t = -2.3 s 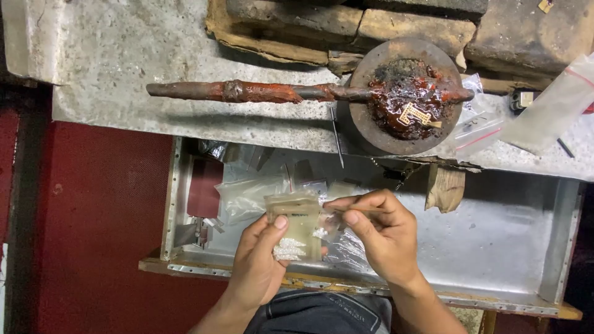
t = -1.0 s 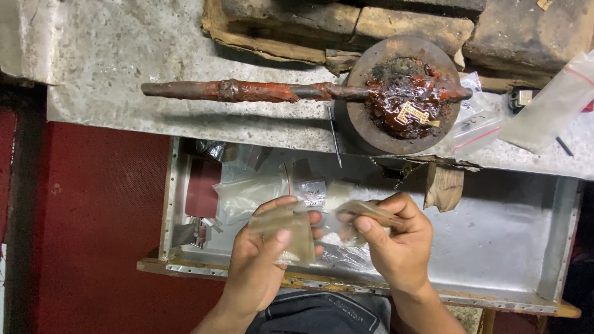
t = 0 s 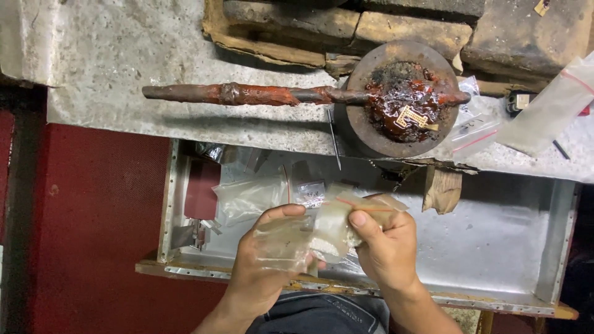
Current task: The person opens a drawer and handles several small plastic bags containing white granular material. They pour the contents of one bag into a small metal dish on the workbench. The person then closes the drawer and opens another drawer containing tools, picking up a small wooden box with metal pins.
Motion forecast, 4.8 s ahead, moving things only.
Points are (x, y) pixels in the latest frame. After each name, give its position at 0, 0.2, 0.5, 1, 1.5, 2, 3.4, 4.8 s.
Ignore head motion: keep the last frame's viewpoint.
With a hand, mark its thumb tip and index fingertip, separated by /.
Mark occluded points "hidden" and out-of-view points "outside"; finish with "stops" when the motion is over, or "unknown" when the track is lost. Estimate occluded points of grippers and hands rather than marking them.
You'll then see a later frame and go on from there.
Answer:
stack of small plastic bags of white granules: (320, 232) (319, 232) (319, 230) (315, 229) (313, 223) (298, 225) (282, 229) (306, 237)
left hand: (316, 264)/(304, 214) (312, 258)/(301, 209) (302, 248)/(304, 210) (274, 217)/(308, 209) (305, 238)/(306, 255) (293, 235)/(292, 214) (278, 232)/(277, 201) (300, 238)/(305, 236)
right hand: (353, 216)/(343, 205) (356, 218)/(352, 213) (358, 214)/(357, 206) (357, 212)/(363, 199) (360, 213)/(363, 203) (354, 216)/(345, 211) (323, 244)/(316, 235) (330, 242)/(326, 224)

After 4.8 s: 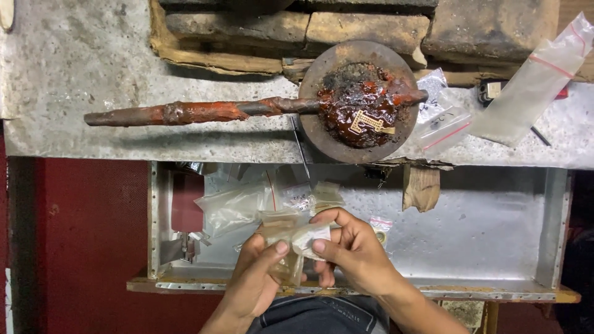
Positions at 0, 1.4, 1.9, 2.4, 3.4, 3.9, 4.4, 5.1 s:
stack of small plastic bags of white granules: (291, 243) (277, 252) (278, 247) (285, 241) (292, 246) (290, 237) (293, 225) (283, 219)
left hand: (285, 244)/(291, 241) (276, 243)/(272, 228) (275, 240)/(272, 224) (281, 234)/(278, 216) (285, 241)/(289, 222) (289, 240)/(289, 213) (253, 224)/(273, 195) (229, 219)/(258, 186)
right hand: (315, 246)/(311, 228) (322, 267)/(325, 231) (323, 262)/(327, 228) (328, 259)/(335, 224) (320, 235)/(320, 225) (310, 253)/(311, 208) (335, 215)/(340, 206) (337, 224)/(344, 224)

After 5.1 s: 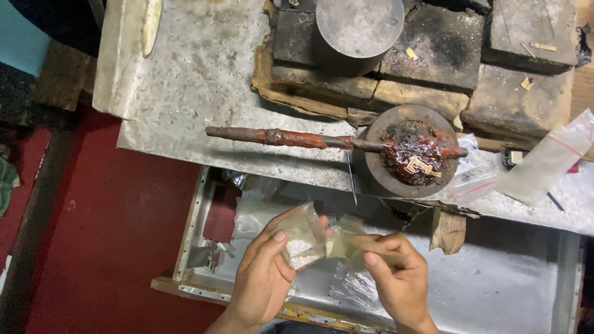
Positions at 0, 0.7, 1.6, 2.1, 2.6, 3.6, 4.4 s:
stack of small plastic bags of white granules: (323, 241) (330, 249) (341, 247) (346, 247) (354, 247) (369, 252) (358, 254)
small yellowish zip bag: hidden hidden hidden (309, 244) (307, 244) (278, 226) (281, 215)
left hand: (284, 231)/(308, 207) (306, 245)/(327, 225) (314, 247)/(320, 213) (303, 264)/(317, 213) (308, 259)/(318, 215) (257, 230)/(270, 223) (335, 262)/(331, 249)
right hand: (368, 254)/(373, 256) (352, 243)/(355, 239) (354, 246)/(360, 237) (362, 246)/(372, 237) (375, 243)/(381, 229) (384, 245)/(389, 231) (361, 253)/(363, 233)

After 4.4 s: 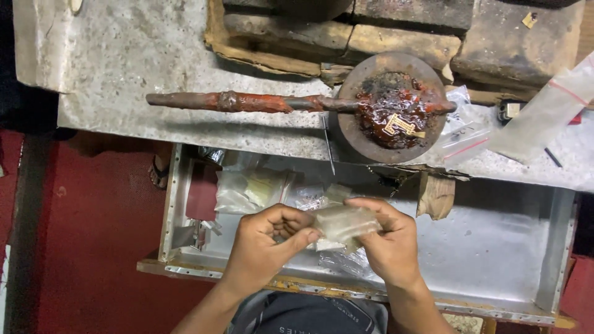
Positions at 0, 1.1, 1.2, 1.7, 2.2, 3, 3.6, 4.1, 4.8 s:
stack of small plastic bags of white granules: (343, 226) (344, 228) (340, 236) (357, 228) (352, 227) (331, 230) (336, 232) (335, 230) (360, 262)
small clear zip bag with red seal: hidden hidden hidden (307, 231) (265, 202) (261, 192) stops
clear zip bag of white granules: hidden hidden hidden hidden hidden hidden (318, 235) (315, 235) (285, 228)
left hand: (317, 236)/(314, 223) (282, 228)/(284, 212) (310, 234)/(317, 225) (298, 228)/(303, 230) (255, 206)/(254, 198) (296, 223)/(302, 231) (302, 256)/(301, 214) (299, 247)/(296, 205) (269, 233)/(275, 215)
right hand: (347, 225)/(349, 204) (355, 222)/(357, 208) (349, 232)/(348, 216) (371, 219)/(371, 210) (364, 217)/(363, 210) (353, 228)/(352, 214) (350, 228)/(352, 217) (343, 228)/(344, 221) (352, 260)/(384, 173)

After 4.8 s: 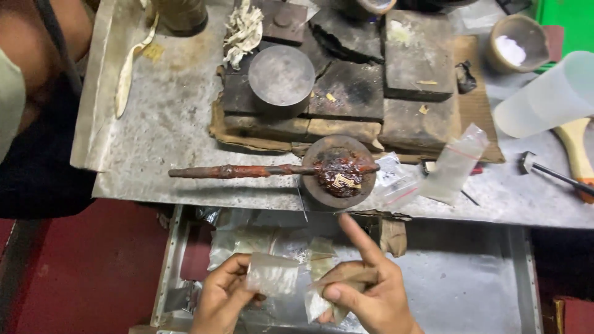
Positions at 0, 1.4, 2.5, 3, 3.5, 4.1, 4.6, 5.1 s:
stack of small plastic bags of white granules: (332, 292) (325, 270) (357, 328) (396, 305) (322, 293) (322, 289) stops
clear zip bag of white granules: (273, 275) (288, 291) (242, 266) (243, 249) (245, 243) stops
tiny clear bag of white granules: hidden hidden hidden hidden (306, 288) (302, 281) (302, 285) (260, 302)
left hand: (258, 280)/(264, 264) (273, 298)/(271, 312) (229, 273)/(230, 270) (229, 261)/(219, 244) (300, 307)/(299, 282) (295, 292)/(296, 275) (290, 295)/(295, 302) (253, 302)/(257, 302)
right hand: (325, 289)/(346, 218) (322, 270)/(313, 269) (361, 312)/(353, 289) (400, 290)/(402, 282) (321, 279)/(318, 272) (313, 276)/(310, 271) stops

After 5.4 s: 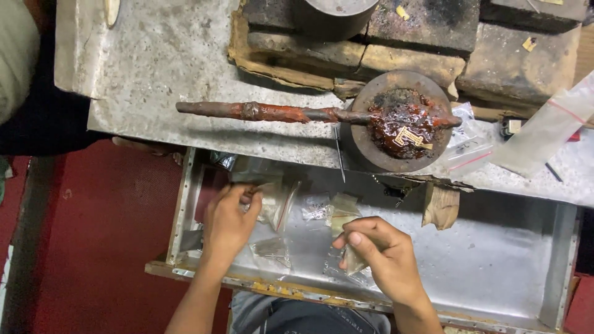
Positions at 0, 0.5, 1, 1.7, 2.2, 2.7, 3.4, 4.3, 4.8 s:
stack of small plastic bags of white granules: (356, 254) (335, 236) (346, 246) (356, 255) (355, 252) (393, 280) (404, 288) (374, 265) (379, 269)
small cloudy zip bag with a few granules: hidden hidden (316, 226) (323, 230) (327, 233) (276, 213) (342, 249) (347, 235) (353, 238)
left hand: (257, 196)/(256, 195) (326, 252)/(319, 237) (305, 237)/(305, 233) (316, 245)/(319, 230) (329, 253)/(324, 220) (277, 230)/(281, 220) (337, 259)/(335, 246) (344, 254)/(347, 267) (344, 257)/(351, 267)
right hand: (352, 235)/(344, 234) (343, 230)/(336, 221) (344, 236)/(348, 213) (347, 237)/(348, 229) (346, 232)/(352, 223) (385, 262)/(383, 257) (393, 268)/(386, 262) (365, 244)/(364, 232) (371, 249)/(371, 237)

